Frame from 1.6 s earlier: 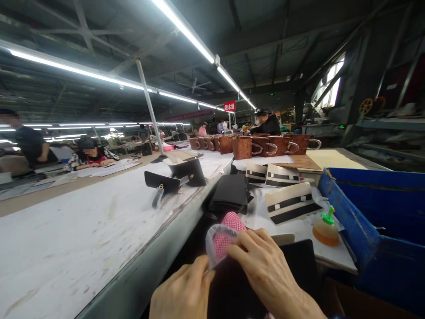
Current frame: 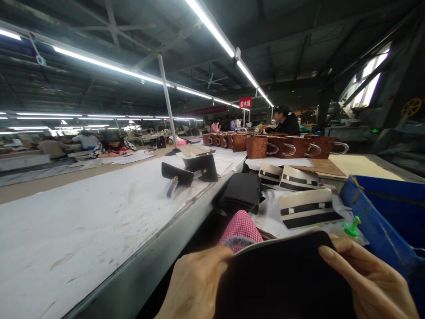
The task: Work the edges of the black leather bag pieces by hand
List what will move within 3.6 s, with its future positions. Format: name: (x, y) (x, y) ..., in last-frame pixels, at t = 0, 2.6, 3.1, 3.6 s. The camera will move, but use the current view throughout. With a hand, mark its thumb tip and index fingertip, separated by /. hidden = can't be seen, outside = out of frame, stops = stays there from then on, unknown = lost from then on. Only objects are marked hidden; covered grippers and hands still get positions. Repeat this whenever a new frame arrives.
black leather bag panel with lining: (282, 279) (330, 302) (320, 300) (231, 256)
right hand: (313, 252)/(322, 256) (344, 272)/(352, 273) (337, 243)/(324, 270) (263, 246)/(269, 256)

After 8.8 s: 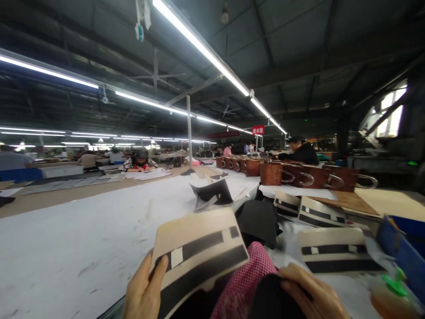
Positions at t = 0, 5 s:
black leather flap with beige striped backing: (199, 257) (255, 316)

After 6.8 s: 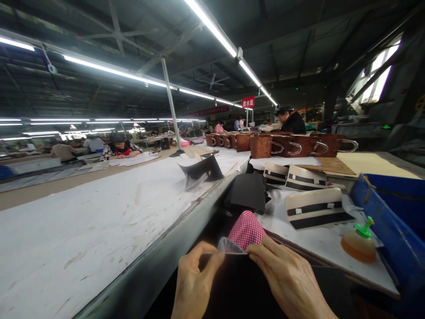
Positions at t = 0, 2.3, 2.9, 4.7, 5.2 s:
black leather flap with beige striped backing: (236, 285) (284, 277) (298, 282) (316, 289) (321, 294)
black lining sheet: (238, 287) (286, 280) (300, 285) (318, 294) (323, 297)
right hand: (255, 250)/(247, 257) (319, 255)/(318, 260) (332, 248)/(328, 259) (334, 270)/(336, 292) unknown

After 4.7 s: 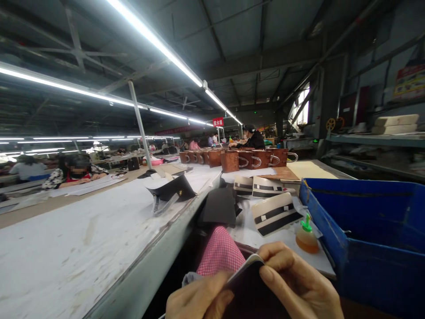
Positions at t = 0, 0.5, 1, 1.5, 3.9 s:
black leather flap with beige striped backing: (251, 289) (257, 293) (262, 296) (200, 278) (205, 284)
black lining sheet: (252, 292) (258, 295) (264, 297) hidden hidden

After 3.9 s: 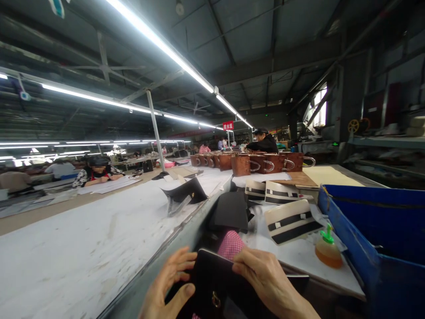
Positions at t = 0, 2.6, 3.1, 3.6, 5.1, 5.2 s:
black leather flap with beige striped backing: (222, 285) (207, 295) (210, 284) (227, 284) hidden hidden
left hand: (196, 274)/(190, 246) (177, 260)/(180, 275) unknown
right hand: (234, 257)/(239, 275) (238, 273)/(241, 278) (240, 287)/(259, 303) (275, 257)/(286, 283) unknown

